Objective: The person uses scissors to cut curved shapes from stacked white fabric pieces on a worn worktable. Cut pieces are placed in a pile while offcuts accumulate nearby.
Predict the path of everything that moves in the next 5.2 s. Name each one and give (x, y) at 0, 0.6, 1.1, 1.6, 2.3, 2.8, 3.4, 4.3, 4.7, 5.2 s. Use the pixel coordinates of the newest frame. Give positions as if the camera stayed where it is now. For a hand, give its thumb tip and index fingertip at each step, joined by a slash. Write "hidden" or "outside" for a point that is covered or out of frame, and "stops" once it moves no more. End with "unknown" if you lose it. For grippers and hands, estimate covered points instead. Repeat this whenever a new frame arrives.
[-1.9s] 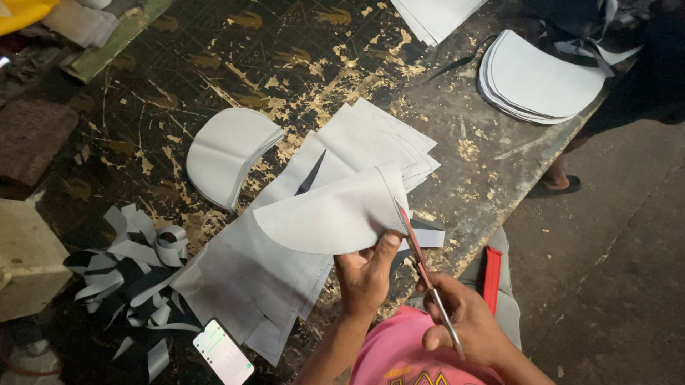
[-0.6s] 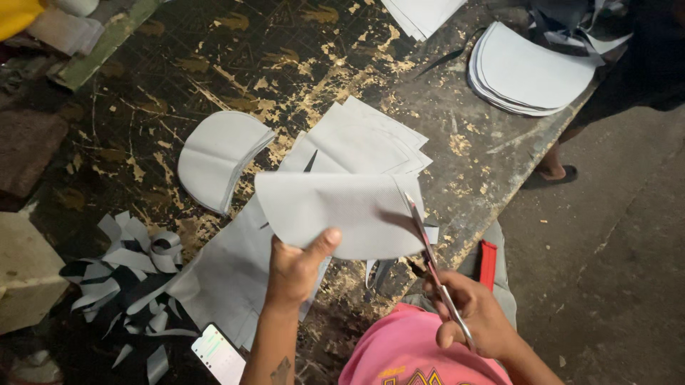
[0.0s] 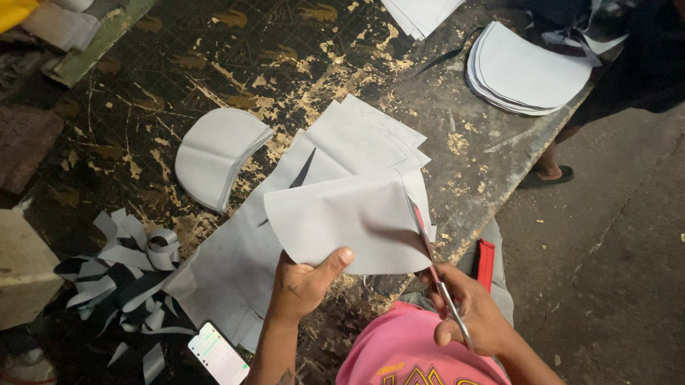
red and silver scissors: (433, 269) (431, 263) (430, 261) (434, 266) (434, 254) (434, 249) (436, 248) (434, 259) (430, 259) (428, 257)
visor-shaped white fabric piece: (345, 225) (344, 226) (348, 228) (343, 238) (363, 245) (363, 248) (365, 244) (363, 251) (363, 252) (365, 257)
left hand: (348, 251)/(348, 237) (349, 253)/(347, 236) (356, 257)/(352, 237) (320, 257)/(326, 235) (346, 284)/(345, 252) (350, 288)/(351, 253) (361, 297)/(359, 261) (353, 291)/(351, 253) (353, 294)/(350, 257) (357, 300)/(357, 260)
right hand: (431, 344)/(423, 284) (423, 330)/(425, 289) (422, 320)/(423, 289) (438, 335)/(433, 292) (441, 338)/(426, 275) (430, 330)/(427, 281) (427, 324)/(426, 285) (440, 337)/(426, 285) (427, 331)/(426, 287) (418, 324)/(424, 288)

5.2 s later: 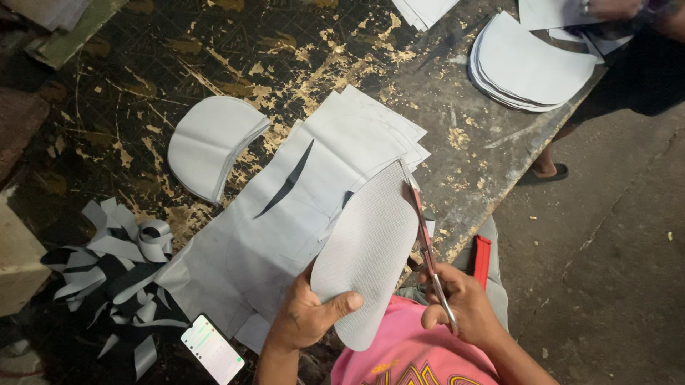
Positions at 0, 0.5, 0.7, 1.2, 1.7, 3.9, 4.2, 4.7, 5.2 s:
red and silver scissors: (427, 252) (434, 250) (433, 248) (433, 248) (438, 248) (444, 234) (448, 249) (478, 262) (477, 262)
visor-shaped white fabric piece: (366, 252) (380, 277) (381, 278) (381, 275) (326, 232) (215, 139) stops
large white fabric offcut: hidden hidden hidden hidden (394, 234) (394, 234) (394, 234) (415, 224) (387, 136)
small black-backed fabric offcut: hidden (374, 206) (374, 206) (374, 206) (374, 206) (374, 206) (374, 206) (373, 201) (419, 121)
left hand: (358, 296)/(357, 255) (372, 313)/(368, 274) (374, 313)/(376, 272) (376, 312)/(376, 272) (286, 244)/(283, 231) (177, 153)/(178, 138) (195, 147)/(183, 129) (431, 240)/(434, 217) (386, 118)/(377, 76)
right hand: (416, 320)/(422, 283) (429, 314)/(423, 268) (426, 312)/(422, 267) (415, 303)/(420, 269) (426, 294)/(427, 272) (421, 261)/(431, 245) (430, 276)/(437, 253) (457, 300)/(468, 278) (457, 301)/(466, 282)

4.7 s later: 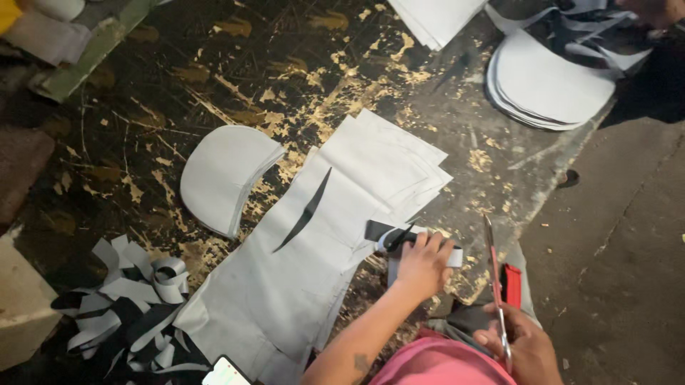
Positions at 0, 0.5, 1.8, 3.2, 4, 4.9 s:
red and silver scissors: (498, 294) (498, 295) (490, 297) (464, 293) (473, 296) (469, 291)
large white fabric offcut: (428, 252) (403, 177) (410, 287) (444, 219) (452, 237) (452, 246)
small black-backed fabric offcut: (383, 232) (440, 167) (459, 205) hidden hidden hidden
left hand: (448, 274)/(450, 248) (406, 168)/(393, 121) (415, 312)/(410, 242) (454, 263)/(429, 170) (458, 256)/(443, 182) (462, 247)/(451, 186)
right hand: (478, 337)/(488, 311) (480, 340)/(487, 317) (479, 334)/(479, 315) (474, 383)/(452, 320) (463, 374)/(461, 317) (454, 360)/(461, 318)

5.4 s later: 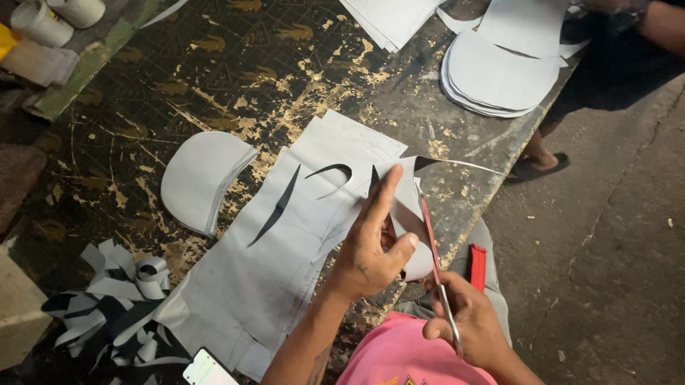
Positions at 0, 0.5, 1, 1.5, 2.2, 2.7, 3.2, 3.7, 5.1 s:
red and silver scissors: (437, 272) (438, 269) (436, 265) (436, 263) (435, 270) (434, 267) (433, 267) (432, 266) (428, 259)
large white fabric offcut: (409, 214) (411, 213) (412, 200) (416, 202) (419, 199) (415, 197) (413, 197) (415, 205) (395, 206)
left hand: (409, 238)/(392, 165) (415, 239)/(397, 168) (405, 235)/(391, 165) (413, 246)/(398, 173) (405, 237)/(399, 161) (406, 228)/(397, 169) (404, 206)/(400, 169) (403, 232)/(392, 153) (401, 209)/(392, 160)
right hand: (417, 331)/(425, 289) (419, 325)/(427, 294) (417, 332)/(427, 292) (414, 329)/(426, 293) (425, 344)/(425, 287) (414, 331)/(423, 293) (416, 336)/(423, 293) (415, 336)/(420, 285) (412, 321)/(418, 283)

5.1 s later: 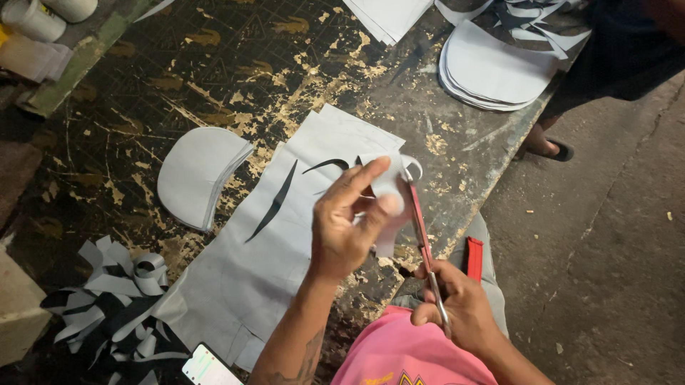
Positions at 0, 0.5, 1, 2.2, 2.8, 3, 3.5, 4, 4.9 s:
red and silver scissors: (426, 255) (430, 255) (422, 253) (427, 252) (450, 243) (451, 244) (453, 252) (475, 280) (450, 287)
large white fabric offcut: (392, 201) (401, 178) (395, 179) (406, 215) (57, 332) outside (117, 293) (159, 279) (159, 279)
small black-backed fabric offcut: hidden hidden hidden hidden (394, 214) (394, 214) (394, 214) (394, 214) (367, 288)
left hand: (397, 204)/(388, 155) (398, 224)/(389, 150) (396, 217)/(383, 157) (406, 253)/(395, 198) (183, 254)/(152, 219) outside (186, 288)/(164, 270) (386, 244)/(384, 229) (368, 297)/(351, 265)
right hand: (409, 317)/(416, 278) (408, 327)/(419, 271) (403, 317)/(411, 280) (406, 312)/(410, 266) (436, 301)/(441, 273) (447, 295)/(446, 274) (445, 302)/(446, 282) (457, 317)/(465, 302) (437, 322)/(448, 302)

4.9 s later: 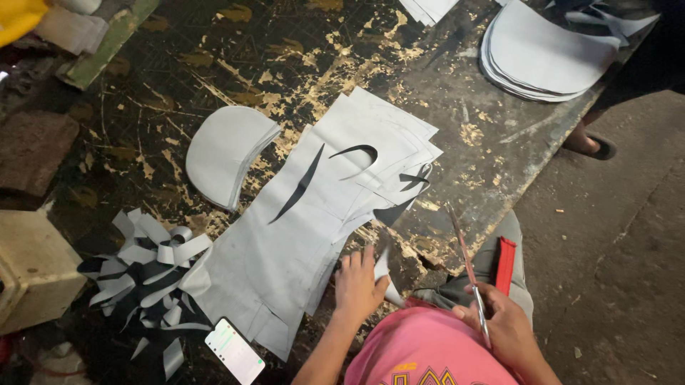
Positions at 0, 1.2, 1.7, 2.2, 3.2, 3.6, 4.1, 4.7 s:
red and silver scissors: (472, 278) (444, 270) (428, 275) (428, 267) (424, 261) (425, 256) (461, 250) (462, 253)
small black-backed fabric offcut: (385, 273) (372, 241) (393, 193) (393, 202) (399, 200) (397, 220) (254, 228) hidden
left hand: (385, 282)/(370, 249) (362, 226)/(353, 209) (391, 213)/(379, 176) (394, 219)/(384, 185) (394, 219)/(379, 186) (405, 230)/(390, 196) (267, 243)/(247, 218) (153, 284)/(115, 281)
right hand: (455, 312)/(468, 293) (441, 314)/(441, 291) (432, 336)/(423, 290) (423, 327)/(419, 278) (416, 316)/(420, 287) (414, 313)/(421, 286) (463, 280)/(455, 275) (454, 292)/(453, 279)

